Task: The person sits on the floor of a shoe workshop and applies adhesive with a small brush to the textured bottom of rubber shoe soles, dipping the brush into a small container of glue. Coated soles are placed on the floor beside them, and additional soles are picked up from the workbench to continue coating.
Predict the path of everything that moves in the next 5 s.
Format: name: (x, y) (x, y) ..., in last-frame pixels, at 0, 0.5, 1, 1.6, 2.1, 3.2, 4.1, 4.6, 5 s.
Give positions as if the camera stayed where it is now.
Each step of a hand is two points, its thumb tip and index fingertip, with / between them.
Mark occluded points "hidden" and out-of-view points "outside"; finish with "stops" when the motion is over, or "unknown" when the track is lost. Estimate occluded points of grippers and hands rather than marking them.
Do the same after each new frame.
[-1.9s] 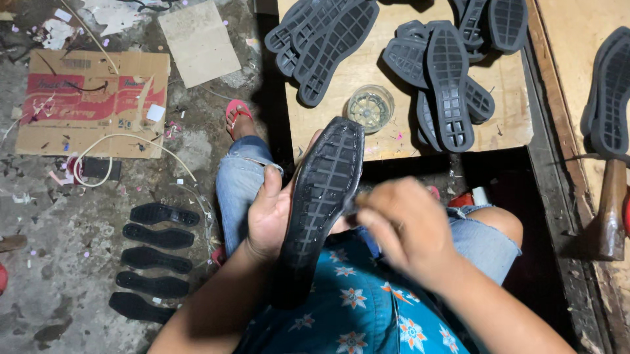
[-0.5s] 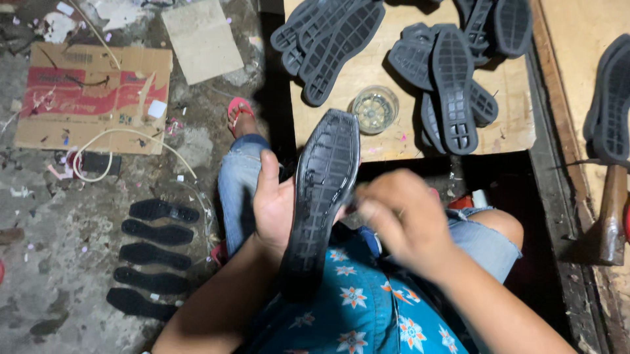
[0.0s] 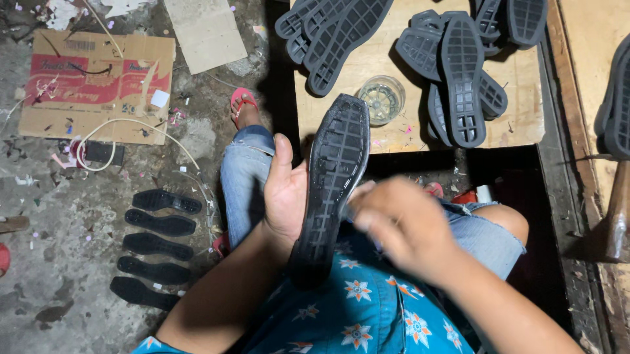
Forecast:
black rubber shoe sole: (331, 187) (336, 204) (331, 201) (334, 171) (341, 154) (297, 114) (328, 155) (331, 174) (273, 208)
small glue brush: (349, 209) (383, 139) (356, 168) (333, 218) (342, 184) (343, 207) (321, 240) (359, 158) (367, 159)
left hand: (276, 136)/(350, 133) (287, 151)/(357, 154) (287, 156)/(356, 157) (278, 142)/(353, 144) (291, 119)/(365, 124) (240, 89)/(306, 66) (274, 120)/(347, 114) (281, 148)/(345, 160) (245, 186)/(287, 184)
right hand: (361, 214)/(362, 200) (378, 163)/(373, 153) (368, 180)/(367, 167) (348, 219)/(341, 209) (346, 215)/(341, 200) (353, 223)/(353, 204) (338, 245)/(332, 229) (355, 180)/(354, 168) (379, 166)/(377, 157)

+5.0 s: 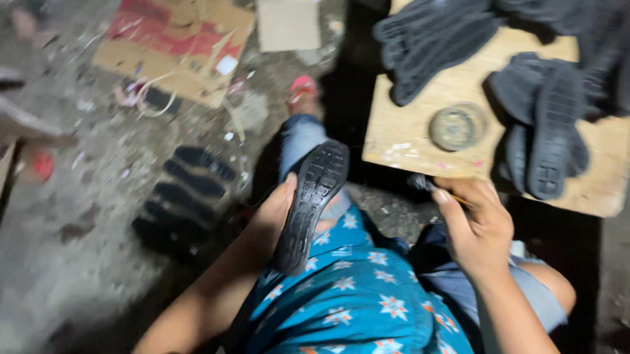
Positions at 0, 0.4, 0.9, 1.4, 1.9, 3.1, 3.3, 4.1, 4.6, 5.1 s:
black rubber shoe sole: (310, 205) (312, 205) (208, 222) (150, 288) (125, 277) hidden hidden hidden hidden hidden
small glue brush: (429, 185) (447, 207) (427, 189) (397, 184) (362, 184) hidden hidden hidden hidden (398, 144)
black rubber shoe sole: outside outside outside outside outside outside outside outside (362, 214) (309, 206)
left hand: (291, 175)/(330, 184) (281, 251)/(285, 227) (203, 251)/(196, 229) (150, 292)/(145, 283) (115, 280)/(116, 265) (429, 211)/(448, 199) (509, 219)/(525, 212) (581, 174)/(586, 173) (356, 167)/(379, 177) (301, 171)/(328, 173)
right hand: (440, 196)/(440, 186) (461, 205)/(453, 202) (439, 184)/(433, 183) (409, 180)/(407, 182) (371, 180)/(372, 182) (439, 191)/(436, 190) (457, 177)/(469, 165) (450, 192)/(445, 188) (420, 203)/(416, 200) (395, 142)/(399, 136)

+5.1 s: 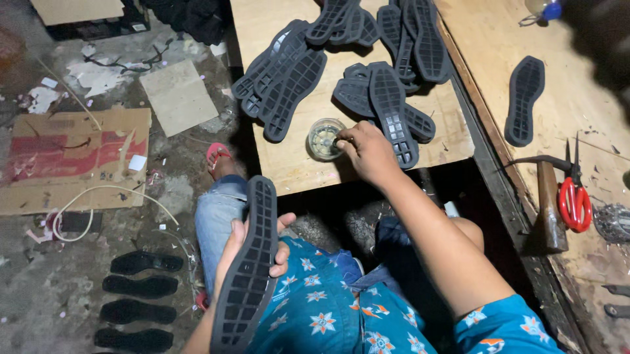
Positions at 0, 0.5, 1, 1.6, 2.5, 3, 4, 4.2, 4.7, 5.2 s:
small glue brush: (338, 141) (321, 133) (329, 129) (298, 194) (305, 206) (328, 182) (296, 238) (306, 221) (328, 135) (313, 127)
black rubber shoe sole: (249, 267) (230, 262) (239, 242) (267, 239) (260, 228) (266, 211) (276, 187) (273, 191) (235, 201) (224, 199)
left hand: (230, 223)/(268, 209) (222, 246)/(251, 211) (227, 243)/(255, 188) (250, 257)/(284, 190) (234, 245)/(278, 183) (230, 217)/(286, 181) (245, 187)/(293, 150) (241, 189)/(292, 157) (214, 210)/(259, 165) (199, 206)/(248, 167)
right hand: (332, 140)/(334, 132) (315, 134)/(318, 126) (334, 120)/(333, 119) (313, 204)/(309, 186) (323, 212)/(318, 196) (342, 190)/(335, 179) (314, 240)/(309, 225) (323, 225)/(318, 211) (326, 132)/(330, 129) (304, 126)/(312, 120)

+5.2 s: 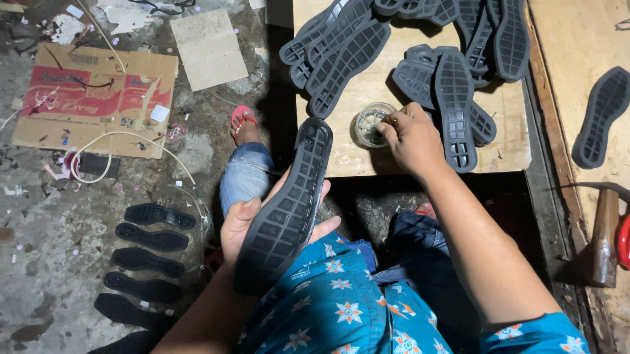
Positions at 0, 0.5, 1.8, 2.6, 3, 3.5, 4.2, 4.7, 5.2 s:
small glue brush: (381, 123) (392, 128) (354, 265) (349, 256) (381, 207) (364, 230) (381, 225) (410, 185) (411, 186)
black rubber shoe sole: (288, 206) (291, 193) (353, 180) (367, 194) (361, 208) (346, 232) (328, 252) (325, 251) (322, 242)
left hand: (255, 206)/(309, 163) (259, 198)/(306, 148) (334, 160)/(370, 124) (332, 163)/(383, 142) (309, 181)/(381, 153) (309, 206)/(370, 183) (296, 242)/(361, 211) (289, 249)/(350, 215) (277, 244)/(344, 205)
right hand: (372, 120)/(380, 115) (394, 127)/(396, 121) (369, 280)/(366, 260) (361, 270)/(360, 252) (378, 234)/(381, 221) (383, 240)/(384, 226) (388, 239)/(392, 222) (427, 199)/(424, 186) (413, 201)/(409, 191)

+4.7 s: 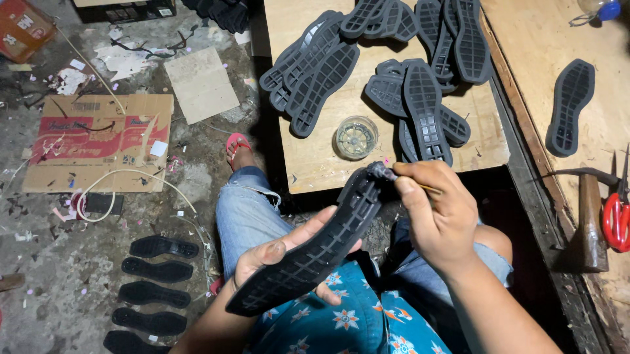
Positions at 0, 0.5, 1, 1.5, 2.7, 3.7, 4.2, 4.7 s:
small glue brush: (389, 174) (391, 176) (324, 241) (322, 228) (344, 213) (352, 232) (370, 210) (346, 212)
black rubber shoe sole: (315, 246) (313, 238) (334, 194) (338, 187) (312, 172) (316, 233) (304, 254) (305, 264)
left hand: (279, 245)/(338, 211) (268, 242)/(331, 203) (298, 197)/(339, 151) (303, 175)/(340, 141) (252, 160)/(301, 125) (254, 202)/(323, 173) (272, 241)/(320, 192) (275, 248)/(326, 202)
right hand: (406, 186)/(402, 174) (395, 190)/(390, 182) (328, 260)/(326, 256) (330, 249)/(331, 245) (352, 230)/(352, 216) (363, 251)/(361, 236) (385, 215)/(381, 206) (361, 228)/(360, 212)

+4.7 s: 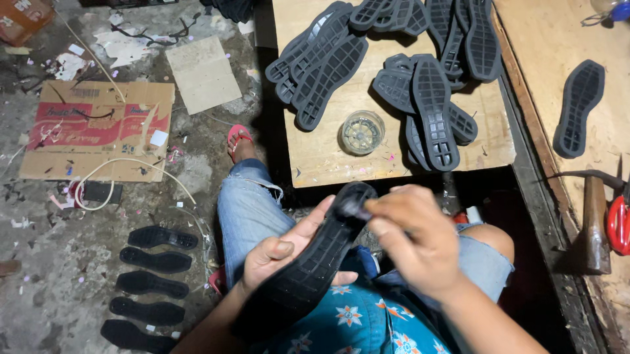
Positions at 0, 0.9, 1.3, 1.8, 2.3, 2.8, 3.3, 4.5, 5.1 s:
small glue brush: (362, 209) (392, 205) (374, 211) hidden hidden hidden hidden hidden hidden
black rubber shoe sole: (310, 261) (129, 317) (159, 287) (168, 209) (165, 198) (156, 202) (156, 202) hidden hidden
black rubber shoe sole: (578, 108) (578, 108) (578, 108) (578, 108) (578, 108) (578, 108) (578, 108) (506, 119) (342, 207)
left hand: (287, 245)/(339, 198) (78, 323)/(80, 307) (121, 280)/(103, 277) (127, 201)/(123, 190) (108, 177)/(106, 171) (94, 173)/(72, 160) (168, 233)/(165, 227) (536, 169)/(528, 143) (355, 143)/(380, 147)
right hand: (378, 226)/(377, 210) (392, 193)/(390, 195) (370, 196)/(371, 198) (341, 186)/(347, 191) (325, 180)/(325, 181) (329, 183)/(331, 183) (357, 212)/(358, 220) (401, 204)/(400, 199) (385, 214)/(379, 209)

